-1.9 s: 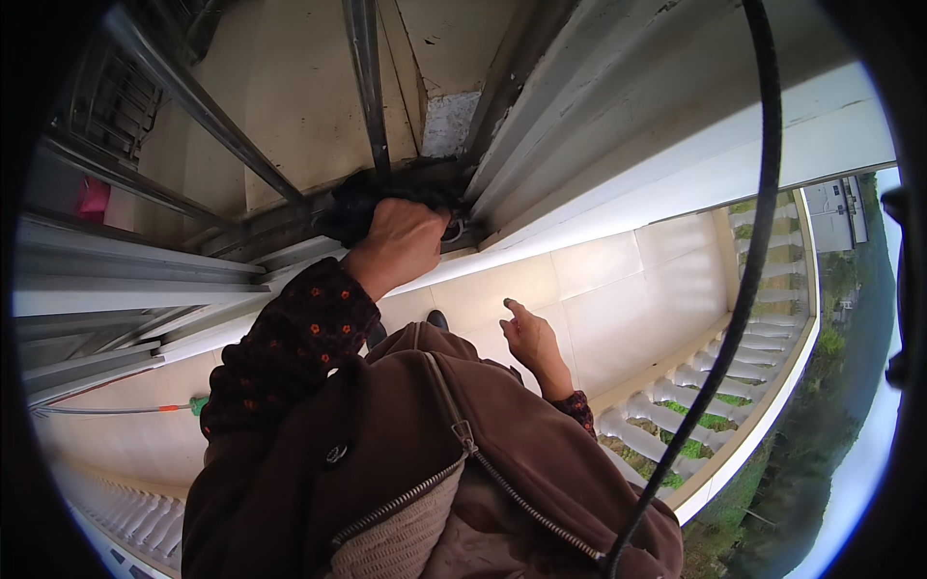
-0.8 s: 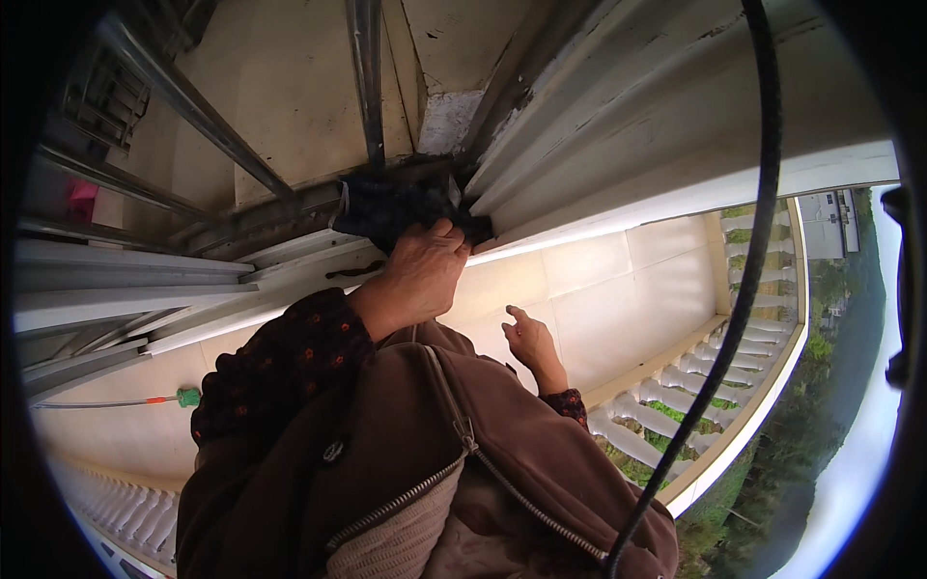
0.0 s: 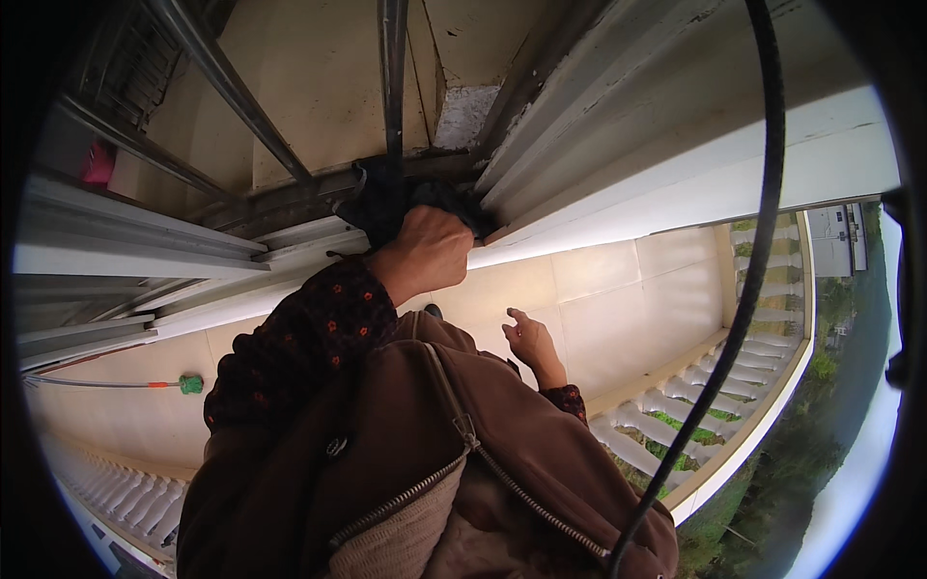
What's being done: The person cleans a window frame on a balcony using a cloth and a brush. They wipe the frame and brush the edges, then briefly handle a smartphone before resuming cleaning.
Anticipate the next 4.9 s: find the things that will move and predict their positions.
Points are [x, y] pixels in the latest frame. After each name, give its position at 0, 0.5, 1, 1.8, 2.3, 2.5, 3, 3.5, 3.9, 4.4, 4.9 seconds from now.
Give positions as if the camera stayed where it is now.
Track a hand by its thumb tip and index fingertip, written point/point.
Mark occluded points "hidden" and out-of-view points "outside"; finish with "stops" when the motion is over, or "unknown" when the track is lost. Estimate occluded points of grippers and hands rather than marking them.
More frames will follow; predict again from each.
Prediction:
dark grey cloth: [406, 200] [373, 200] [335, 210] [359, 187] [377, 220] stops
yellow-handled paintbrush: hidden hidden hidden hidden hidden hidden hidden outside outside outside [181, 565]
left hand: [451, 250]/[447, 251] [459, 228]/[450, 223] [334, 245]/[328, 248] [454, 226]/[455, 219] [270, 344]/[265, 336] [236, 385]/[233, 383] [242, 507]/[241, 506] [194, 557]/[193, 556] [154, 571]/[150, 572] outside [185, 565]/[181, 567]
right hand: [505, 328]/[510, 312] [497, 313]/[501, 295] [515, 334]/[521, 320] [509, 330]/[515, 324] [442, 304]/[441, 291] [390, 290]/[387, 279] [327, 320]/[322, 311] [228, 403]/[228, 393] [196, 402]/[196, 393] [153, 432]/[153, 425] [153, 441]/[154, 433]

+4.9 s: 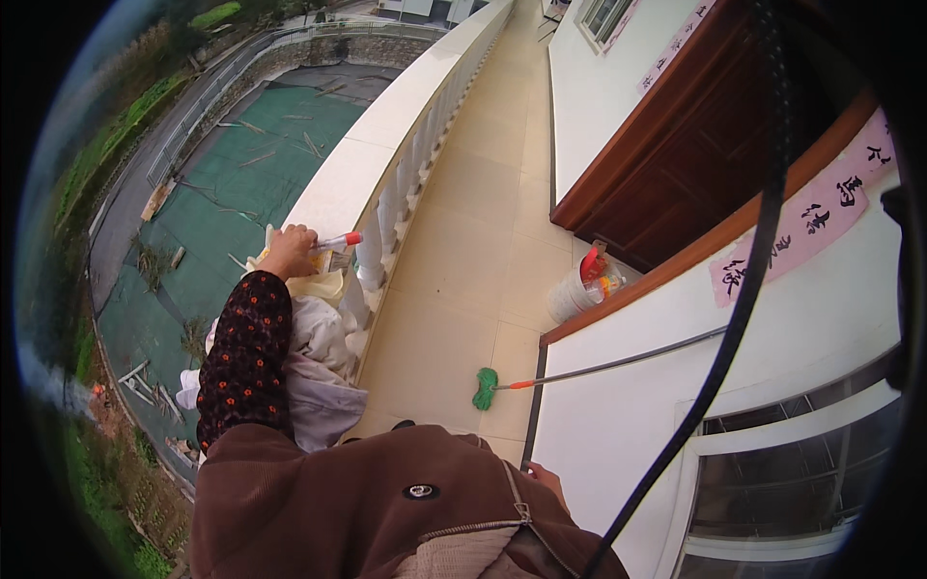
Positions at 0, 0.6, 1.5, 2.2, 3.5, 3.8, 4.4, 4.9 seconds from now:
yellow-handled paintbrush: [313, 253] [357, 193] outside outside outside outside outside outside
red-handled screwdriver: [333, 242] [389, 182] outside outside outside outside outside outside
left hand: [309, 268]/[311, 248] [344, 202]/[338, 197] outside outside outside outside stops
right hand: [525, 474]/[527, 466] [515, 494]/[519, 485] outside unknown

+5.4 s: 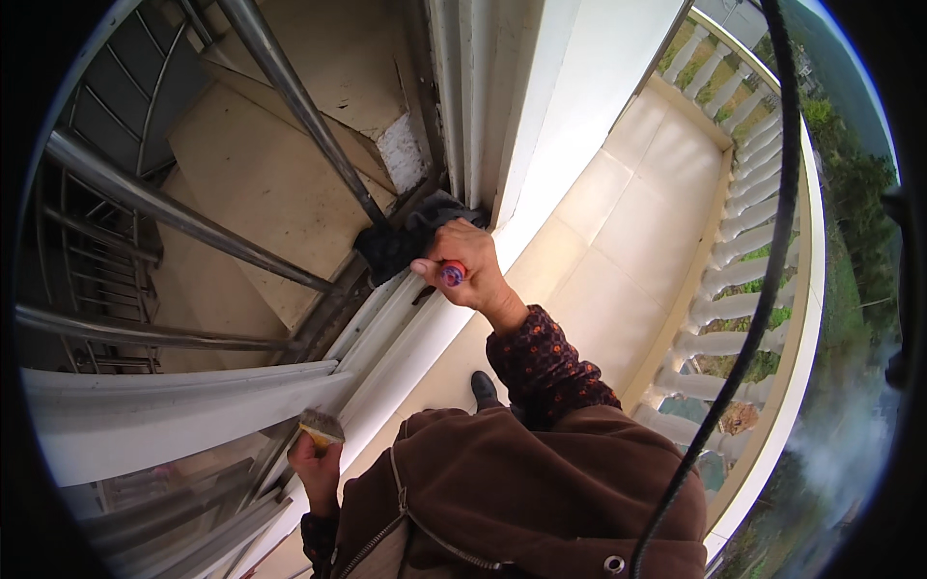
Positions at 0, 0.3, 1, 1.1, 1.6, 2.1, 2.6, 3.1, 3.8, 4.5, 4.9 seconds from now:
red-handled screwdriver: [452, 271] [428, 275] [420, 283] [402, 304] [375, 242] [465, 271] [466, 310] [473, 294] [487, 273] [487, 289] [478, 274]
right hand: [415, 271]/[444, 272] [409, 269]/[429, 267] [387, 286]/[416, 284] [377, 305]/[406, 301] [365, 245]/[379, 242] [432, 254]/[450, 244] [442, 302]/[460, 299] [452, 281]/[467, 282] [460, 254]/[479, 265] [451, 271]/[470, 284] [449, 254]/[467, 266]

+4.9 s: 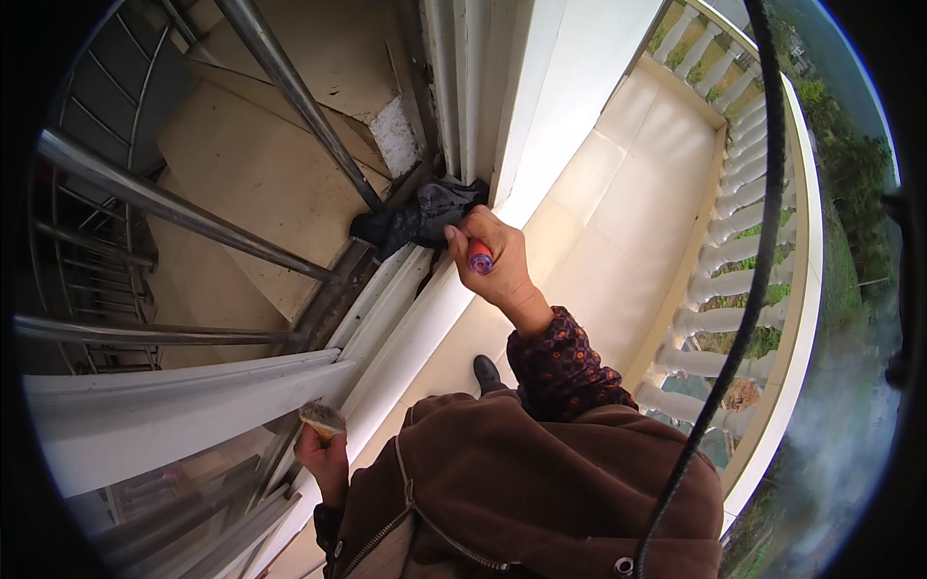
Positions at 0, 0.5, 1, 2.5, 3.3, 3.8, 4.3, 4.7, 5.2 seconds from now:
dark grey cloth: [423, 216] [426, 220] [423, 228] [425, 221] [433, 214] [415, 234] [399, 245] [376, 269] [382, 271]
red-handled screwdriver: [478, 255] [500, 257] [494, 281] [499, 261] [477, 290] [445, 329] [457, 255] [419, 258] [468, 216]
right hand: [447, 236]/[466, 246] [459, 238]/[471, 251] [459, 259]/[477, 261] [465, 237]/[482, 247] [450, 268]/[467, 271] [410, 315]/[431, 319] [414, 242]/[439, 249] [379, 262]/[416, 272] [440, 209]/[441, 231]

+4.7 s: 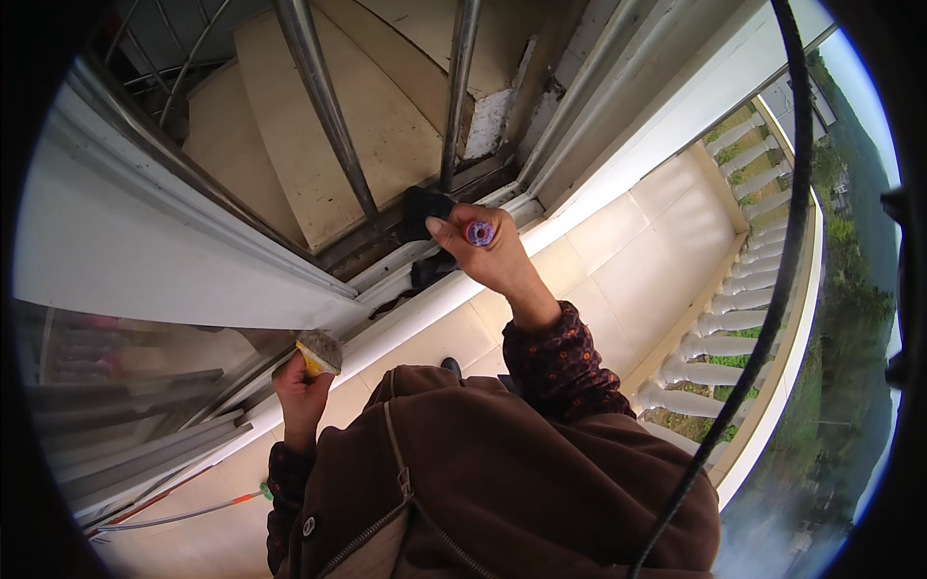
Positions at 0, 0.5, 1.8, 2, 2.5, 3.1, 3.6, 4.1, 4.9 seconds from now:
dark grey cloth: [429, 229] [444, 230] [446, 231] [446, 231] [462, 232] [538, 193] [497, 229] [451, 235] [423, 259]
yellow-handled paintbrush: [316, 358] [315, 365] [411, 321] [435, 281] [427, 222] [478, 143] [405, 272] [366, 356] [371, 360]
red-handled screwdriver: [478, 233] [543, 213] [546, 315] [541, 311] [552, 252] [599, 256] [567, 216] [555, 215] [534, 214]
left hand: [328, 370]/[321, 355] [328, 373]/[322, 361] [409, 346]/[406, 326] [437, 302]/[424, 272] [436, 249]/[420, 248] [491, 183]/[484, 163] [412, 289]/[399, 271] [371, 371]/[364, 355] [376, 372]/[376, 361]
right hand: [442, 222]/[468, 245] [526, 197]/[511, 217] [517, 315]/[520, 290] [524, 312]/[525, 296] [593, 266]/[549, 252] [621, 272]/[600, 247] [594, 239]/[580, 224] [489, 262]/[487, 261] [536, 233]/[534, 215]

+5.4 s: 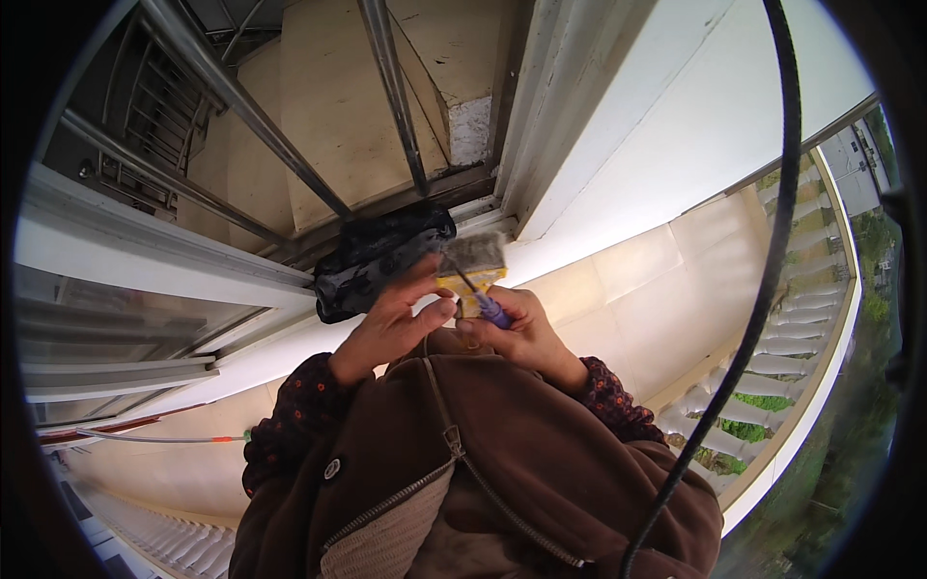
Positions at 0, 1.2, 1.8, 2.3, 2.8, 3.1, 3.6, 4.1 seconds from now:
dark grey cloth: [380, 258] [442, 215] [421, 229] [421, 229] [421, 229] [434, 231] [449, 218] [376, 242]
yellow-handled paintbrush: [472, 275] [601, 244] [473, 243] [452, 245] [575, 232] [582, 228] [576, 226] [584, 240]
red-handled screwdriver: [482, 301] [600, 263] [462, 268] [446, 284] [461, 333] [414, 229] hidden hidden
left hand: [447, 294]/[456, 266] [473, 203]/[472, 185] [473, 287]/[457, 256] [430, 267]/[441, 279] [445, 326]/[447, 343] [415, 250]/[412, 230] [447, 228]/[453, 210] [370, 269]/[368, 255]
right hand: [467, 324]/[467, 315] [571, 277]/[573, 272] [460, 294]/[474, 279] [460, 307]/[470, 282] [568, 286]/[570, 272] [579, 278]/[581, 262] [571, 274]/[573, 259] [578, 287]/[579, 275]

